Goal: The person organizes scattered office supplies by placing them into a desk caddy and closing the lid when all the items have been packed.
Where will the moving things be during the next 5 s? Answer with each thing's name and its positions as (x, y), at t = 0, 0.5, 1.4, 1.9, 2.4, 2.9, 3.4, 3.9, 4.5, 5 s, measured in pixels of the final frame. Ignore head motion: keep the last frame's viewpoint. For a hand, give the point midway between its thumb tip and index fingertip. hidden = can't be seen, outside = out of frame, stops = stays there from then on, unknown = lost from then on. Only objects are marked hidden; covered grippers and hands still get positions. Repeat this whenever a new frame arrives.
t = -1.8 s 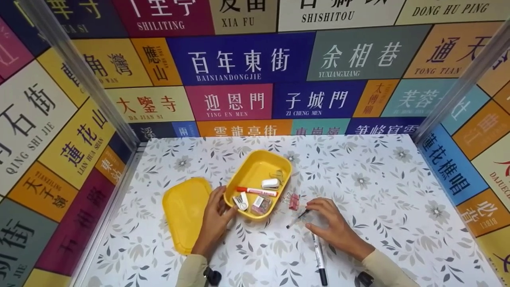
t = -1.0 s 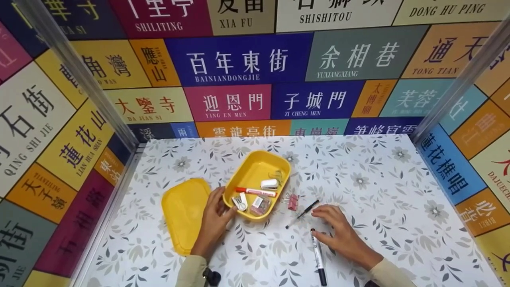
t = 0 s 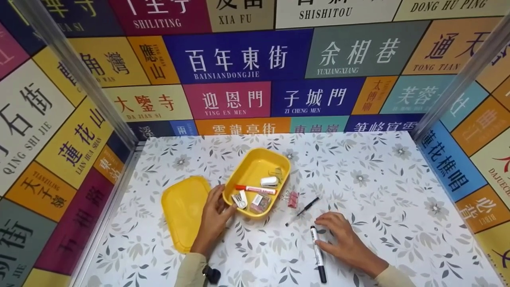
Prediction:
white marker with black cap: (318, 254) (318, 254) (318, 254) (324, 250) (324, 245) (324, 244) (324, 239) (323, 233) (320, 226) (315, 221)
right hand: (320, 228) (321, 235) (319, 240) (320, 238) (325, 238) (324, 237) (324, 234) (323, 227) (321, 219) (317, 215)

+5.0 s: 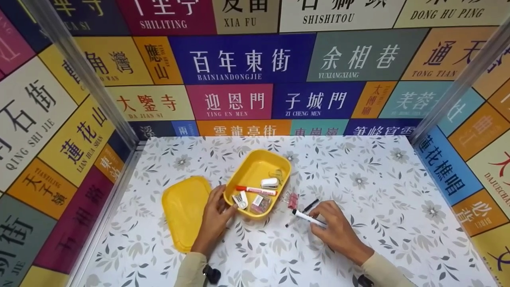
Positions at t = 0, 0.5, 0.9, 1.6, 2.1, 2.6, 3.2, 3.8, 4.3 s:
white marker with black cap: (315, 222) (310, 215) (304, 209) (295, 201) (291, 200) (284, 197) (278, 191) (273, 187) (269, 185)
right hand: (317, 216) (310, 210) (306, 204) (296, 198) (291, 196) (287, 193) (279, 188) (275, 184) (271, 183)

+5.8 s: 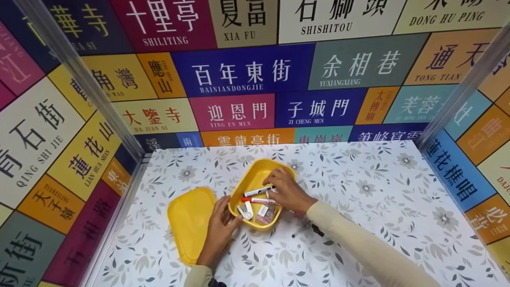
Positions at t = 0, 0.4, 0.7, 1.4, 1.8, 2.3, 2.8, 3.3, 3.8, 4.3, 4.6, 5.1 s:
right hand: (271, 185) (275, 186) (279, 188) (286, 193) (291, 196) (299, 201) (305, 207) (311, 212) (314, 215) stops

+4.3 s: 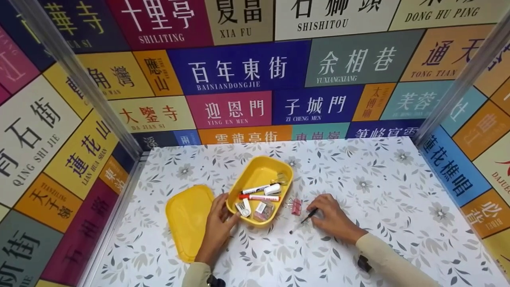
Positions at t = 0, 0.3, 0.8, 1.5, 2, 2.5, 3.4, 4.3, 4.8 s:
thin black and clear pen: (306, 218) (306, 218) (304, 217) (303, 219) (303, 218) (305, 215) (302, 210) (292, 207) (287, 205)
right hand: (315, 211) (316, 212) (316, 213) (314, 216) (315, 216) (316, 214) (312, 210) (301, 207) (296, 204)

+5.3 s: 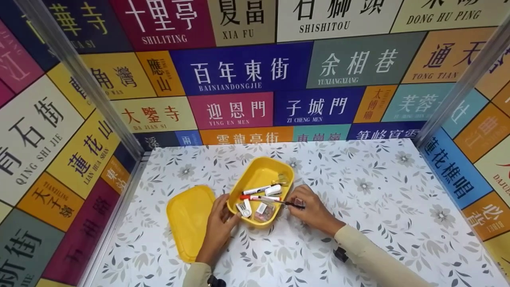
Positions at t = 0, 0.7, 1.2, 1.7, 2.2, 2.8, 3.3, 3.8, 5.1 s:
thin black and clear pen: (283, 203) (276, 199) (271, 197) (265, 197) stops
right hand: (294, 201) (285, 197) (280, 195) (275, 194) (273, 192) (283, 194) (295, 197) (299, 200) (301, 204)

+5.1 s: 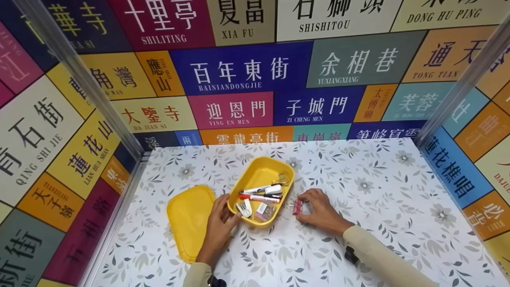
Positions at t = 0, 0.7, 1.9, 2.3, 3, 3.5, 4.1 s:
pink binder clip: (297, 207) (300, 207) (297, 205) (295, 203) (296, 201) (297, 199) (289, 196)
right hand: (302, 204) (304, 206) (302, 201) (300, 199) (300, 198) (301, 196) (293, 192)

